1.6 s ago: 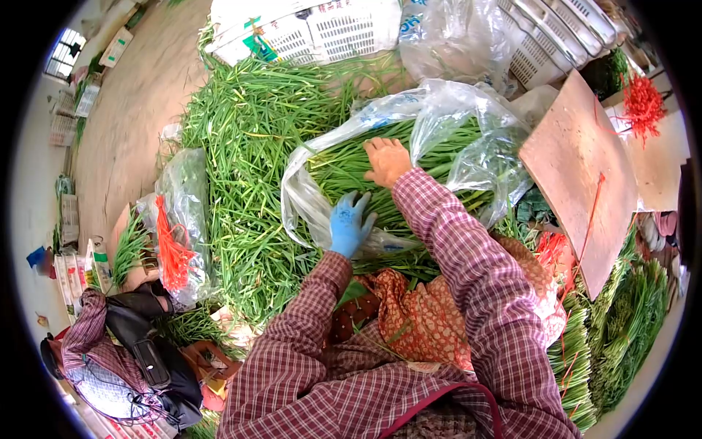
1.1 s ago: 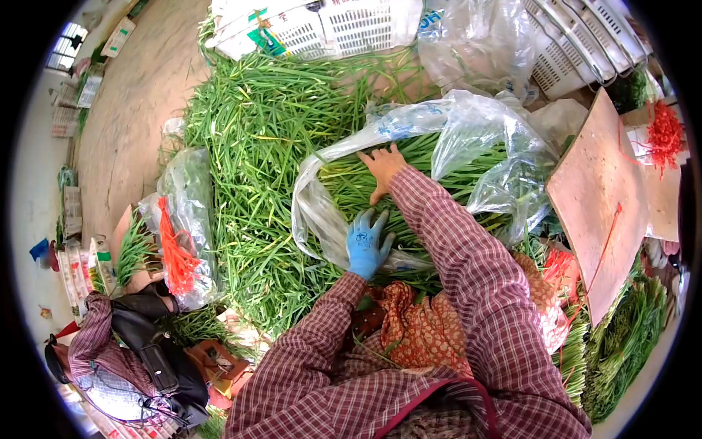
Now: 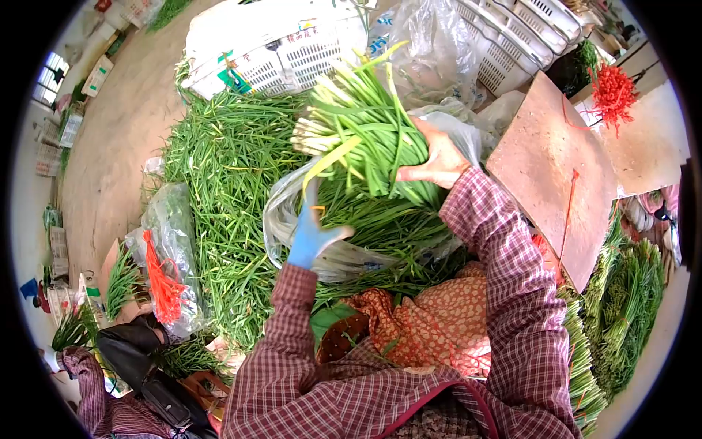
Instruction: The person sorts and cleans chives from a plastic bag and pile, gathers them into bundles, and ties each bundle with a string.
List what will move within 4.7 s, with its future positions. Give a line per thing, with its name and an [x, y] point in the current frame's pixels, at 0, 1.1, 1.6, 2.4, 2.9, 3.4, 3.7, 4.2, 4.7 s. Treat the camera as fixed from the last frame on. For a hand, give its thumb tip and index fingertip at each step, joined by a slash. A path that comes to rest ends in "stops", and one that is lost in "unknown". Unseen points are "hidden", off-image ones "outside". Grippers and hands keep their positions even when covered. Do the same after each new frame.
bunch of green chives: [373, 137] [467, 191] [511, 216] [466, 189] [485, 197] [481, 204] [457, 191] [473, 183] [408, 150]
left hand: [356, 231]/[316, 174] [420, 297]/[417, 237] [440, 305]/[439, 245] [413, 254]/[411, 195] [430, 261]/[435, 199] [423, 262]/[425, 193] [410, 262]/[407, 199] [423, 263]/[418, 205] [354, 226]/[360, 215]
right hand: [395, 176]/[396, 116] [585, 269]/[632, 220] [614, 256]/[613, 241] [622, 267]/[630, 255] [589, 244]/[607, 238] [620, 230]/[631, 232] [620, 239]/[619, 239] [551, 236]/[550, 227] [557, 287]/[559, 253]

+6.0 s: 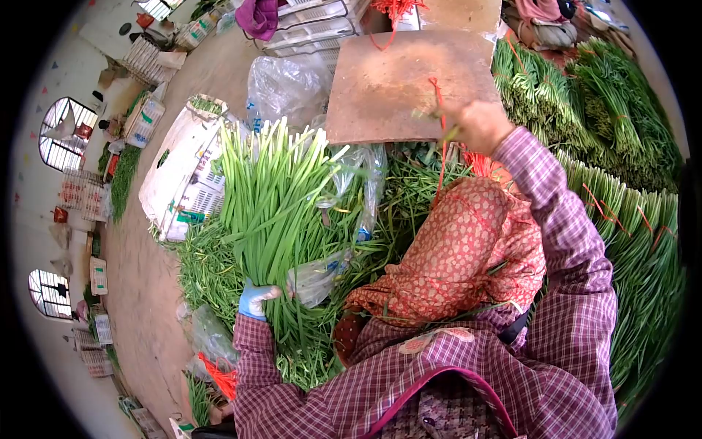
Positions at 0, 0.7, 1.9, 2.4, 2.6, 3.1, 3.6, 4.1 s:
bunch of green chives: [272, 214] [283, 210] [257, 222] [241, 205] [245, 207] [257, 218] [273, 218] [271, 223]
left hand: [275, 290]/[280, 279] [285, 287]/[291, 273] [263, 306]/[278, 291] [254, 300]/[270, 289] [261, 295]/[270, 289] [267, 299]/[275, 287] [276, 293]/[280, 281] [278, 301]/[281, 273]
right hand: [449, 129]/[443, 115] [348, 149]/[351, 139] [393, 85]/[399, 94] [340, 203]/[352, 182] [320, 187]/[312, 194] [383, 150]/[383, 150] [302, 178]/[301, 162] [393, 133]/[395, 126]

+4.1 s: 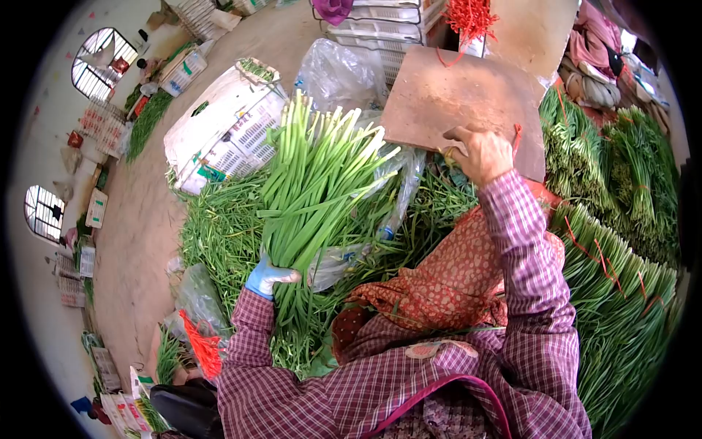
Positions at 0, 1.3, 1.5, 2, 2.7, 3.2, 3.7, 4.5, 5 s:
bunch of green chives: [307, 198] [265, 240] [269, 234] [283, 248] [258, 242] [346, 172] [380, 179] [352, 254] [356, 258]
left hand: [294, 276]/[301, 250] [258, 282]/[234, 244] [258, 284]/[235, 244] [265, 286]/[260, 244] [256, 284]/[230, 252] [365, 227]/[316, 187] [228, 200]/[254, 187] [264, 248]/[295, 198] [270, 244]/[301, 198]
right hand: [451, 145]/[454, 139] [405, 132]/[413, 128] [400, 187]/[400, 163] [323, 229]/[315, 211] [419, 202]/[424, 182] [344, 189]/[341, 183] [398, 175]/[378, 175] [404, 277]/[369, 236] [357, 211]/[344, 196]

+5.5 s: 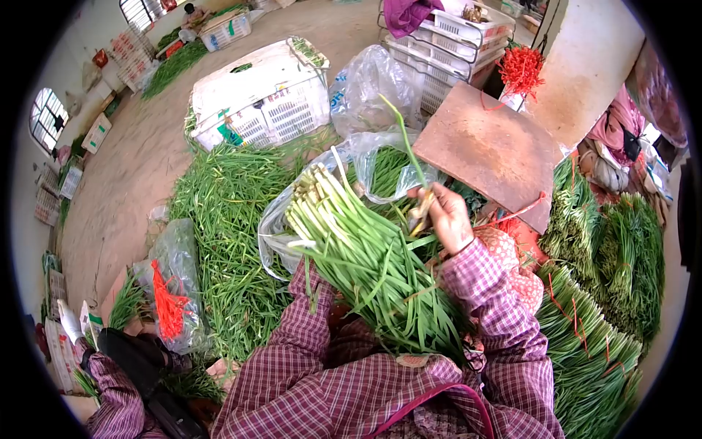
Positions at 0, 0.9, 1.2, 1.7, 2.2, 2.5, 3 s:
bunch of green chives: [373, 263] [381, 245] [384, 246] [390, 249] [296, 224] [290, 193] [307, 193]
smaller bunch of green chives: hidden hidden hidden hidden [462, 197] [428, 183] [396, 226]
left hand: [308, 213]/[344, 184] [323, 199]/[335, 178] [324, 204]/[333, 195] [341, 200]/[348, 186] [224, 159]/[234, 148] [239, 124]/[248, 104] [291, 140]/[290, 109]
right hand: [426, 193]/[414, 190] [360, 185]/[358, 155] [367, 177]/[359, 157] [363, 181]/[355, 164] [504, 98]/[500, 94] [386, 125]/[390, 105] [342, 177]/[347, 160]

